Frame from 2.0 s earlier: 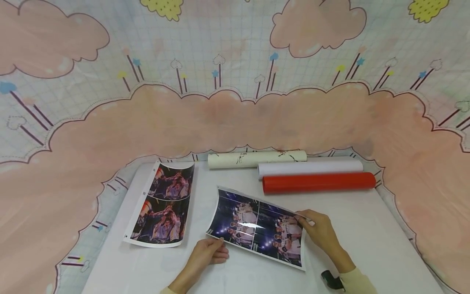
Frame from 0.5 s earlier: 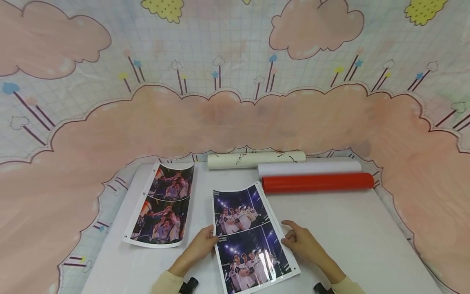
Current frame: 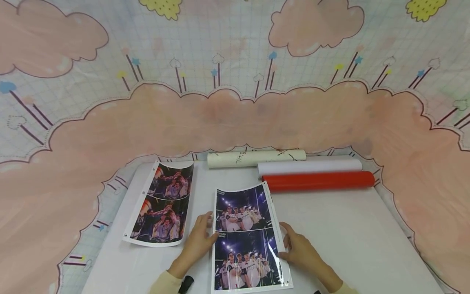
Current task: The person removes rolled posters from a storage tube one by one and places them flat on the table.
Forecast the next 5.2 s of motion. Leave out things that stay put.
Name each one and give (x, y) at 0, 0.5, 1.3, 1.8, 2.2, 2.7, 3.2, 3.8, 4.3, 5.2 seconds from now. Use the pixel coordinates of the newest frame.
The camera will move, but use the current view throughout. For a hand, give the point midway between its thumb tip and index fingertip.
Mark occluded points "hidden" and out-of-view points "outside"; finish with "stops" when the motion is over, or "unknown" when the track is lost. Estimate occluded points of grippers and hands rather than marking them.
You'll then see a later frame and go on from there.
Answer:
purple group-photo poster: (245, 230) (245, 230) (245, 230) (245, 232) (244, 238) (243, 238) (243, 238) (243, 238) (243, 239) (237, 236)
left hand: (211, 223) (221, 242) (223, 242) (223, 245) (221, 251) (223, 263) (230, 277) (227, 273) (221, 271) (221, 273)
right hand: (273, 238) (263, 243) (256, 229) (255, 230) (256, 236) (255, 243) (255, 249) (254, 249) (258, 241) (263, 229)

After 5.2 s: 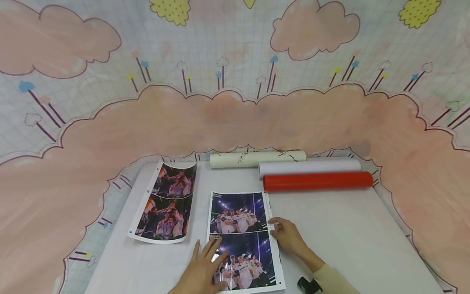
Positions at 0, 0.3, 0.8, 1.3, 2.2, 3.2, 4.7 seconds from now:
purple group-photo poster: (239, 233) (234, 225) (226, 218) (221, 203) stops
left hand: (224, 269) (230, 277) (222, 266) (217, 247) (219, 245) (210, 190) (205, 160)
right hand: (265, 227) (258, 222) (248, 216) (243, 200) (249, 195) (281, 183) (299, 158)

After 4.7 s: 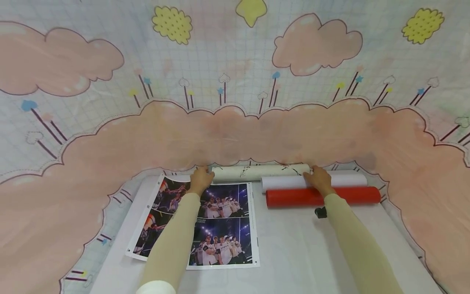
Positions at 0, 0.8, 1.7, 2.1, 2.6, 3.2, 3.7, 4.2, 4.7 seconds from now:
cream tube with branch pattern: (260, 172) (259, 173) (265, 167) (268, 170) (275, 183) (283, 209) (290, 225) (299, 229) (301, 229)
left hand: (206, 172) (208, 175) (209, 167) (208, 170) (211, 187) (216, 213) (225, 228) (234, 232) (235, 231)
right hand: (302, 170) (300, 171) (308, 161) (314, 165) (324, 178) (334, 203) (340, 217) (349, 220) (311, 216)

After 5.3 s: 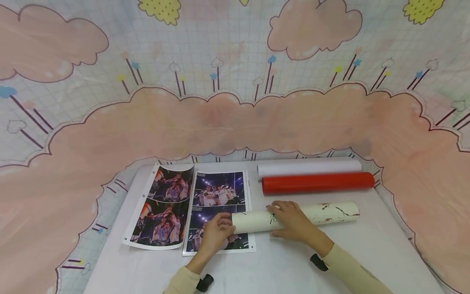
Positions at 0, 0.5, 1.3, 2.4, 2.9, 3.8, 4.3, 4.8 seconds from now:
left hand: (229, 221) (229, 228) (228, 230) (228, 232) (230, 234) (232, 236) stops

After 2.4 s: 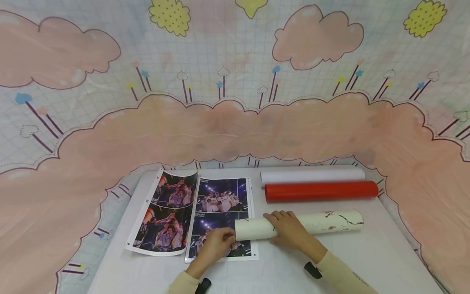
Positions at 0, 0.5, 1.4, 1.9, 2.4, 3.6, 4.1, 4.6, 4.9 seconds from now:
left hand: (231, 238) (233, 240) (235, 242) (237, 245) (237, 241) (236, 238) (236, 240) (238, 231) (238, 228)

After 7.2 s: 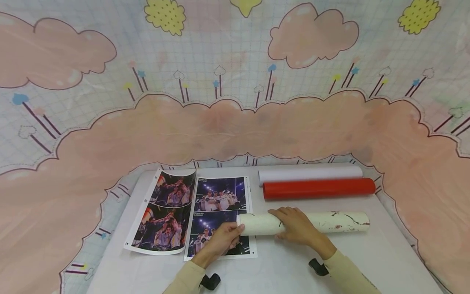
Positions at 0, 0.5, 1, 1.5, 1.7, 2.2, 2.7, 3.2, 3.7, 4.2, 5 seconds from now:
cream tube with branch pattern: (305, 223) (306, 223) (310, 224) (315, 222) (317, 221) (323, 212) (327, 209) (330, 208) (335, 211) (337, 213) (330, 209)
rolled white-backed poster: (239, 223) (240, 223) (240, 223) (239, 221) (238, 220) (236, 212) (231, 208) (225, 206) (219, 201) (204, 199) (203, 199)
left hand: (240, 229) (238, 230) (234, 228) (230, 227) (227, 226) (218, 219) (204, 216) (190, 212) (173, 211) (151, 213) (152, 213)
right hand: (267, 224) (268, 224) (271, 224) (274, 222) (276, 221) (281, 213) (285, 210) (288, 208) (293, 208) (296, 209) (291, 210)

